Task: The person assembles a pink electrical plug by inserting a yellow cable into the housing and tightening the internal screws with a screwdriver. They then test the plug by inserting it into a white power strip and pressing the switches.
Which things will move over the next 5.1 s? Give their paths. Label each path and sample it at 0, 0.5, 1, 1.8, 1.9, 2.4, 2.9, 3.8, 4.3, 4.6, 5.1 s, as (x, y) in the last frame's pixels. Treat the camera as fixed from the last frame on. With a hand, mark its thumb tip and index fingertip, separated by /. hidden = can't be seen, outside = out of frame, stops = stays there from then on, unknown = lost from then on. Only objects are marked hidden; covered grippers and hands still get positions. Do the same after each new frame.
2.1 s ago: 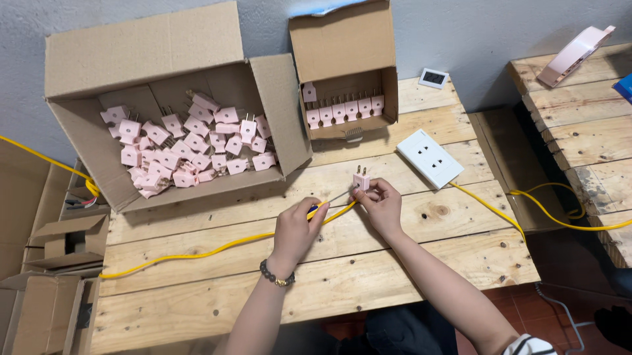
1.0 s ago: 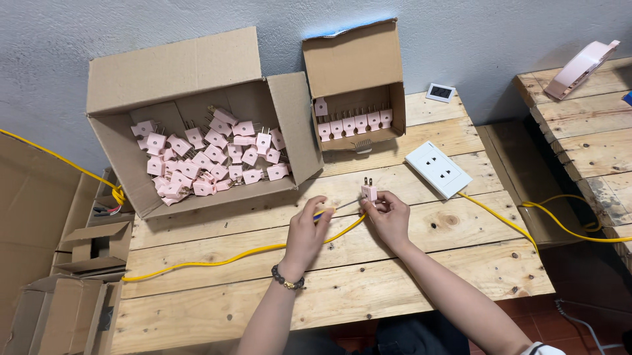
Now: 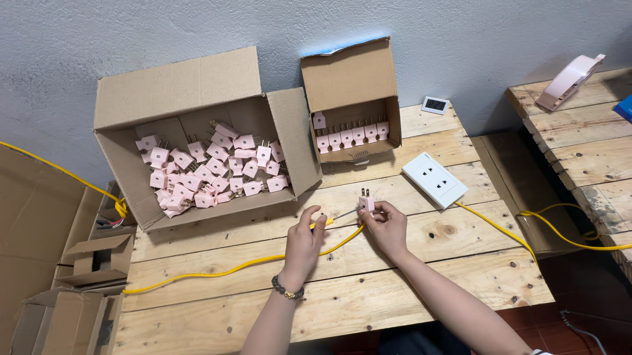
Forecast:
pink plug with yellow cable: (367, 203) (367, 204) (366, 204) (366, 204) (367, 203) (366, 201) (368, 201) (368, 198) (375, 204) (366, 218) (344, 221)
yellow and blue screwdriver: (326, 222) (326, 222) (324, 222) (325, 217) (323, 218) (329, 220) (328, 223) (299, 202) (302, 212) stops
left hand: (324, 219)/(322, 211) (331, 226)/(335, 216) (325, 217)/(321, 203) (327, 222)/(331, 207) (326, 220)/(324, 207) (330, 225)/(335, 216) (330, 222)/(337, 220) (301, 217)/(302, 208) (381, 273)/(390, 267) (366, 244)/(352, 210) (346, 228)/(338, 219)
right hand: (362, 211)/(365, 206) (361, 213)/(365, 207) (361, 213)/(364, 206) (361, 212)/(364, 206) (362, 212)/(365, 206) (362, 210)/(365, 203) (364, 209)/(369, 201) (365, 205)/(364, 193) (378, 199)/(372, 193) (367, 212)/(363, 203) (408, 193)/(448, 168)

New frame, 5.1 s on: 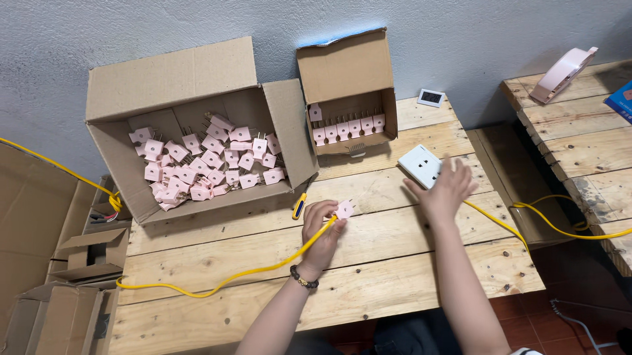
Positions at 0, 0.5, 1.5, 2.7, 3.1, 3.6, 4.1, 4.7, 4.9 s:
white power strip: (426, 170) (353, 210) stops
left hand: (346, 217)/(338, 208) (329, 216)/(331, 201) (353, 242)/(344, 199) (349, 231)/(331, 190) (349, 230)/(333, 192) (350, 231)/(328, 188) (350, 231)/(334, 193) (350, 230)/(337, 198) (349, 231)/(331, 191)
right hand: (407, 183)/(446, 158) (357, 233)/(358, 187) (357, 235)/(362, 187) (358, 231)/(362, 184) (358, 231)/(362, 185) (358, 230)/(367, 179) (357, 232)/(363, 189) (359, 231)/(360, 193) (358, 230)/(366, 180)

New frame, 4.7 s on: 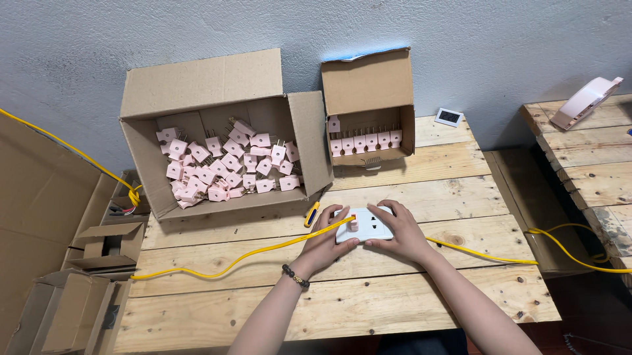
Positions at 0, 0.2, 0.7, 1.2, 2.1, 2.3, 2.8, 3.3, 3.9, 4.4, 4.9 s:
right hand: (367, 244)/(370, 206) (366, 243)/(377, 193) (366, 244)/(373, 198) (366, 244)/(368, 210) (366, 244)/(380, 192) (366, 244)/(382, 192) (366, 244)/(368, 207) (367, 244)/(368, 207) (366, 243)/(372, 198) stops

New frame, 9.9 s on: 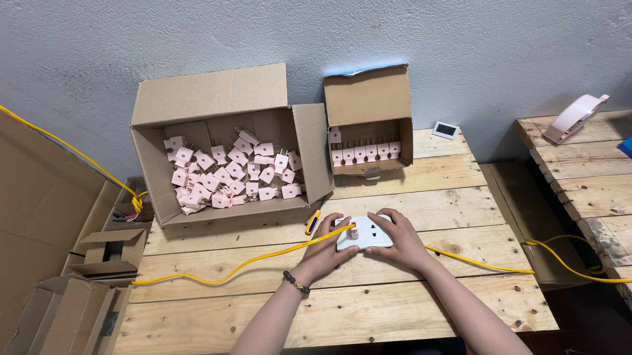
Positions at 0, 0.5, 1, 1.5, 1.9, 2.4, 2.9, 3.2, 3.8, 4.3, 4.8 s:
pink plug with yellow cable: (354, 232) (354, 232) (354, 232) (354, 232) (354, 232) (354, 232) (352, 224) (369, 224) (374, 224) (373, 230) (373, 230)
left hand: (357, 250)/(349, 220) (358, 249)/(343, 210) (357, 249)/(348, 218) (358, 249)/(349, 219) (357, 249)/(349, 219) (357, 249)/(348, 220) (357, 228)/(355, 219) (376, 230)/(372, 221) (382, 233)/(375, 224) (364, 250)/(355, 221) (357, 252)/(346, 215)
right hand: (366, 252)/(369, 215) (366, 250)/(376, 203) (365, 251)/(372, 210) (366, 251)/(368, 215) (366, 252)/(368, 215) (366, 251)/(368, 215) (365, 252)/(368, 216) (364, 253)/(368, 216) (365, 252)/(370, 220) (365, 253)/(369, 216) (367, 253)/(370, 211)

